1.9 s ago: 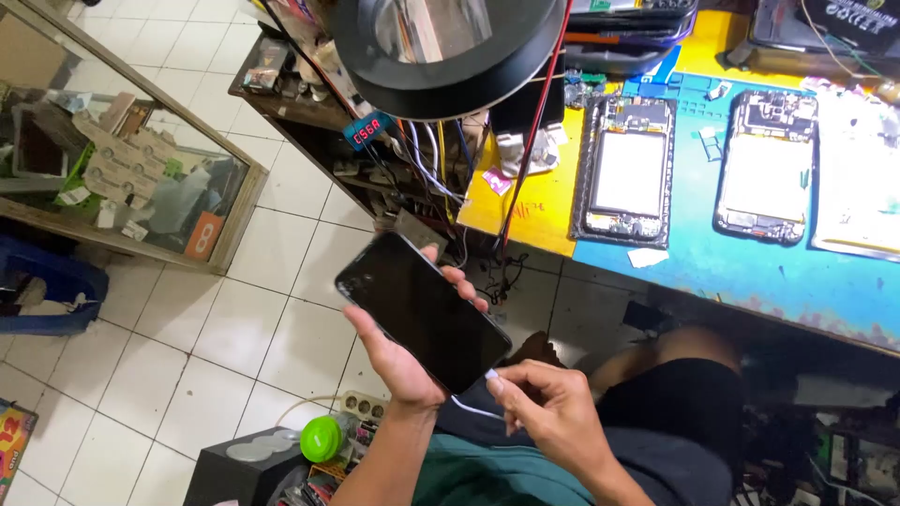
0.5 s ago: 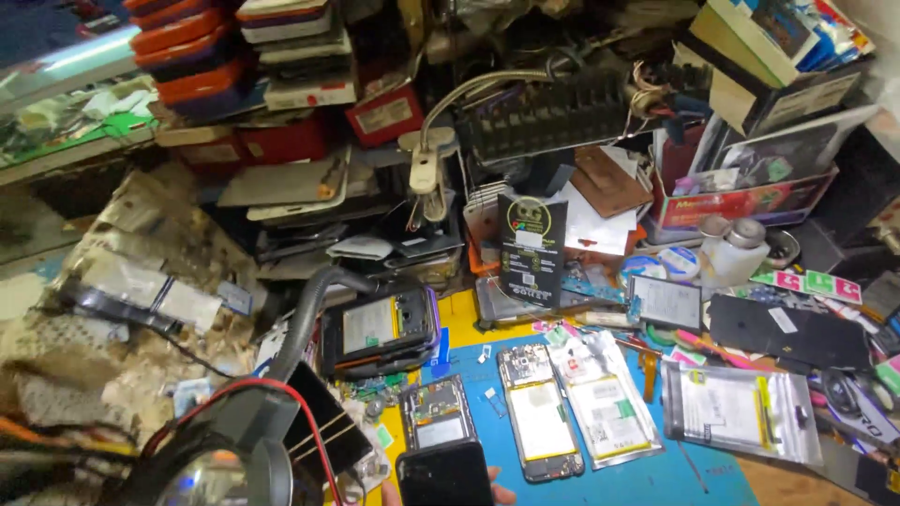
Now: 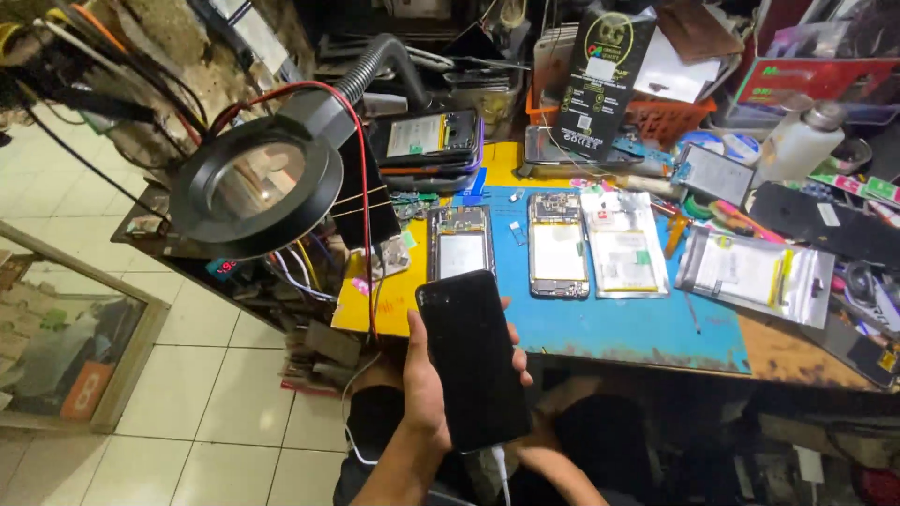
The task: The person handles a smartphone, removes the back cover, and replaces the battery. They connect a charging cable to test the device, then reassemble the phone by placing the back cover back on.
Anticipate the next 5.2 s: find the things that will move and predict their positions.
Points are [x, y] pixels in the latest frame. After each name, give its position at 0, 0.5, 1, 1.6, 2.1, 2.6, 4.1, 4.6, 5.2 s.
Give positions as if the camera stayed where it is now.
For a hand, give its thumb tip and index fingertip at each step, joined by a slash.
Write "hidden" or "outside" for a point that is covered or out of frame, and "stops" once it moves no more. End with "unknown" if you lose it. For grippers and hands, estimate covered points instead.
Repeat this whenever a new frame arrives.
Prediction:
smartphone with cracked screen and peach back: [472, 360] [468, 395] [463, 360] [469, 356] [472, 361] [467, 365] [456, 375] [449, 381] [443, 385]
white charging cable: [502, 471] [499, 500] [504, 418] [512, 400] [511, 410] [510, 427] [497, 435] [496, 442] [491, 447]
left hand: [410, 310]/[508, 301] [407, 351]/[500, 336] [398, 335]/[474, 303] [403, 330]/[477, 300] [402, 336]/[482, 303] [397, 344]/[476, 305] [388, 358]/[479, 332] [384, 368]/[471, 339] [376, 370]/[466, 343]
right hand: [507, 469]/[500, 457] [528, 452]/[509, 439] [506, 439]/[513, 427] [513, 429]/[518, 425] [517, 435]/[523, 426] [516, 449]/[521, 432] [510, 451]/[519, 438] [506, 450]/[508, 445] [502, 455]/[508, 445]

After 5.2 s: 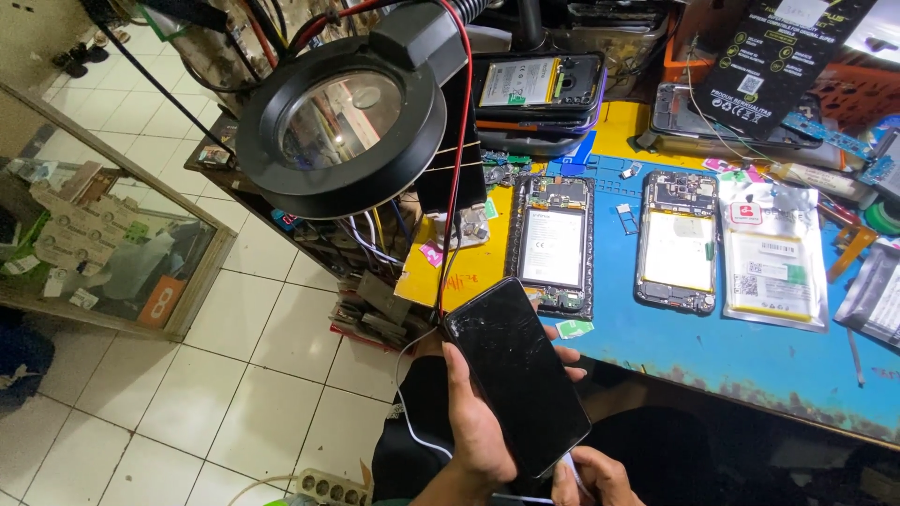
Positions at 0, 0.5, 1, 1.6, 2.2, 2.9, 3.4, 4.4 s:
smartphone with cracked screen and peach back: [516, 377] [482, 357] [582, 371] [866, 260] [702, 214] [706, 155] [681, 180] outside
white charging cable: [570, 464] [401, 429] [401, 429] hidden hidden hidden hidden hidden
silver battery pouch with red logo: [772, 253] [772, 253] [772, 253] [772, 253] [772, 253] [785, 254] [816, 247] [722, 324]
white battery with yellow edges and green tab: [771, 277] [771, 277] [771, 277] [771, 277] [771, 277] [791, 269] [810, 259] [722, 306]
left hand: [443, 345]/[550, 333] [392, 326]/[486, 291] [526, 330]/[523, 289] [682, 320]/[572, 210] [599, 271]/[548, 205] [632, 260]/[581, 168] [618, 262]/[575, 180] [675, 297]/[669, 276]
right hand: [559, 456]/[567, 446] outside/[426, 505] [593, 455]/[598, 406] [656, 416]/[653, 359] [749, 306]/[791, 257] [792, 285]/[859, 221] [828, 282]/outside outside/[834, 317]

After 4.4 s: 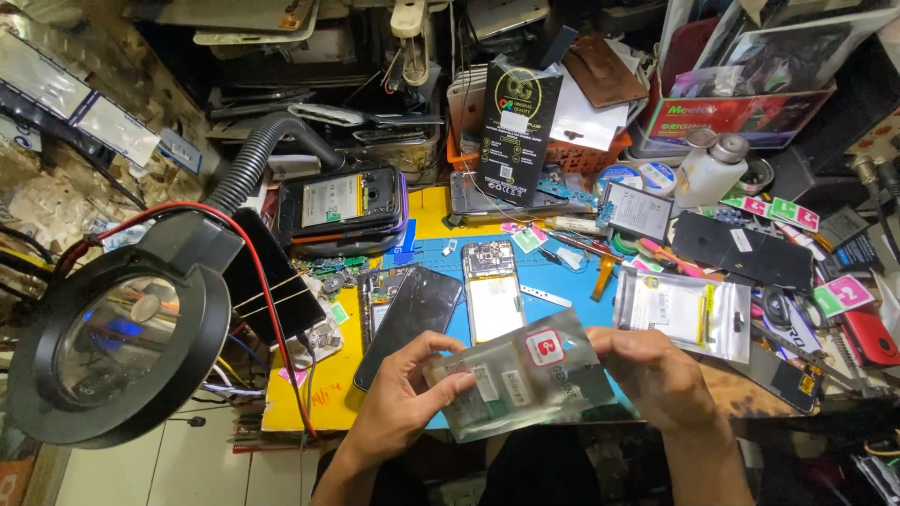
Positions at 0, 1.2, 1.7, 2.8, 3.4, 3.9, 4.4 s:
smartphone with cracked screen and peach back: [411, 320] [411, 320] [411, 320] [412, 344] [399, 349] [440, 332] [434, 312]
black phone back cover case: hidden hidden hidden hidden [413, 333] [447, 318] [435, 301]
silver battery pouch with red logo: [523, 377] [512, 362] [497, 352] [471, 291] [537, 283] [562, 283] [562, 283]
white battery with yellow edges and green tab: [492, 387] [514, 366] [536, 365] [562, 350] [577, 369] stops
left hand: [469, 381]/[466, 360] [451, 331]/[450, 340] [436, 306]/[442, 316] [443, 367]/[390, 283] [417, 354]/[409, 294] [471, 349]/[405, 272] [438, 316]/[436, 294]
right hand: [628, 347]/[582, 353] [568, 374]/[548, 366] [568, 368]/[553, 378] [548, 332]/[545, 299] [566, 304]/[547, 280] [482, 408]/[469, 354] [471, 394]/[462, 343]

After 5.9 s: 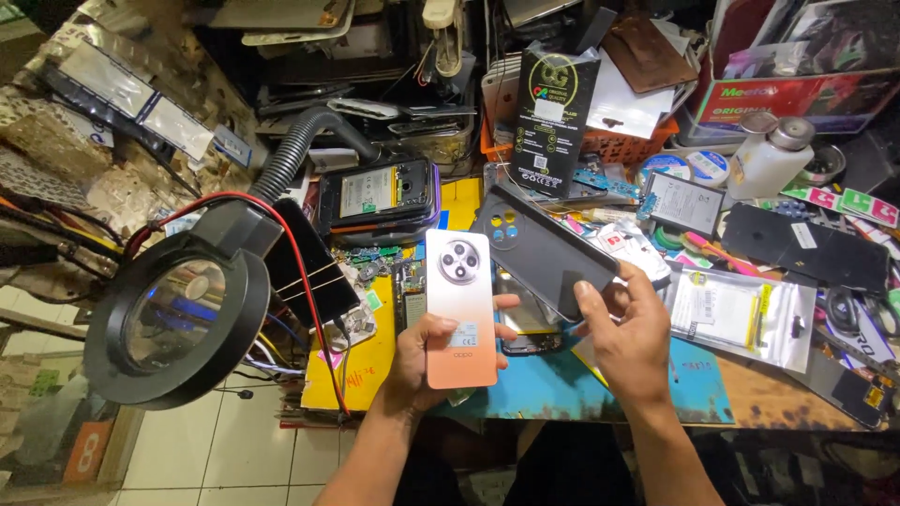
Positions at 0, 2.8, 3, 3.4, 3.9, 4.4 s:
smartphone with cracked screen and peach back: [460, 309] [417, 254] [417, 254] [398, 268] stops
black phone back cover case: [546, 253] [443, 303] stops
left hand: [452, 315]/[509, 284] [440, 260]/[425, 253] [434, 258]/[416, 251] [406, 254]/[420, 269] [402, 250]/[425, 255] [405, 254]/[424, 268]

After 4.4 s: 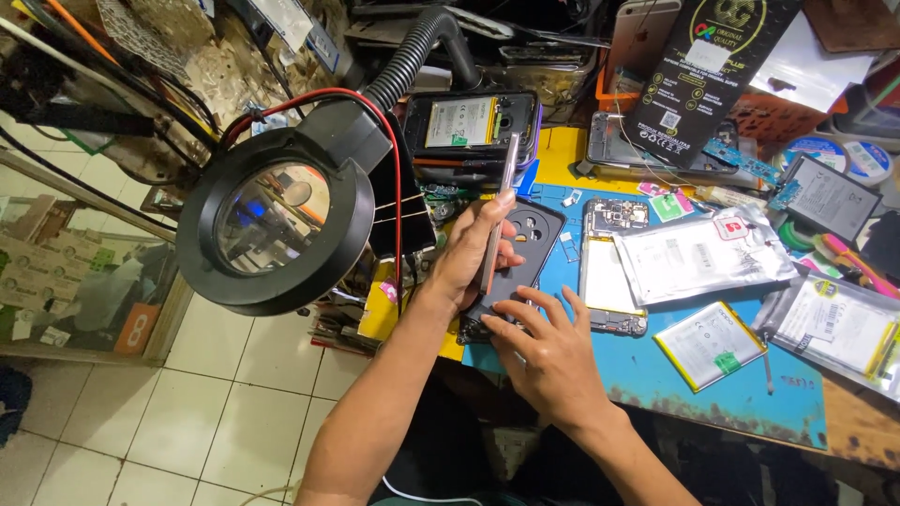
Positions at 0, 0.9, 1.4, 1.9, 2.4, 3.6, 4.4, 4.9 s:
smartphone with cracked screen and peach back: [501, 212] [580, 237] [609, 234] [566, 255] hidden [519, 259] stops
black phone back cover case: [523, 257] [499, 267] [507, 274] [507, 251] [536, 253] [601, 265] [597, 262] [628, 284]
left hand: [507, 198]/[513, 217] [480, 294]/[458, 251] [480, 301]/[472, 282] [459, 288]/[460, 268] [504, 292]/[492, 270] [575, 321]/[585, 301] [581, 326]/[589, 301] [608, 347]/[618, 322]
right hand: [498, 340]/[484, 321] [591, 273]/[596, 240] [617, 273]/[625, 240] [570, 294]/[577, 262] [523, 300]/[530, 288] [596, 329]/[678, 230] [699, 377]/[774, 318] [632, 384]/[630, 360]

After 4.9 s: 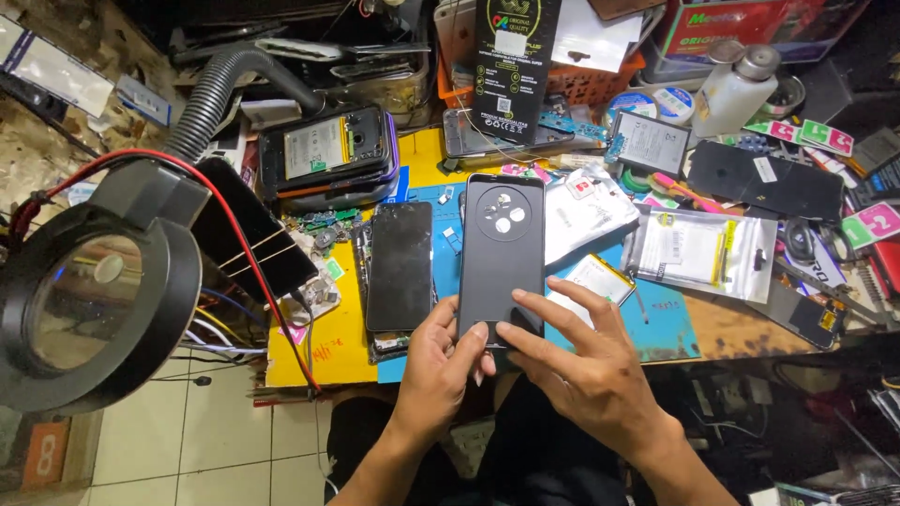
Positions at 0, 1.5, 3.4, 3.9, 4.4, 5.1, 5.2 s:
black phone back cover case: [502, 260] [495, 255] [491, 252] [488, 249] [479, 253] [510, 273] [513, 273]
left hand: [487, 323]/[495, 298] [484, 325]/[487, 301] [479, 315]/[484, 290] [480, 315]/[481, 285] [468, 319]/[473, 293] [480, 347]/[486, 333] [483, 347]/[487, 333]
right hand: [514, 351]/[503, 331] [531, 378]/[526, 373] unknown

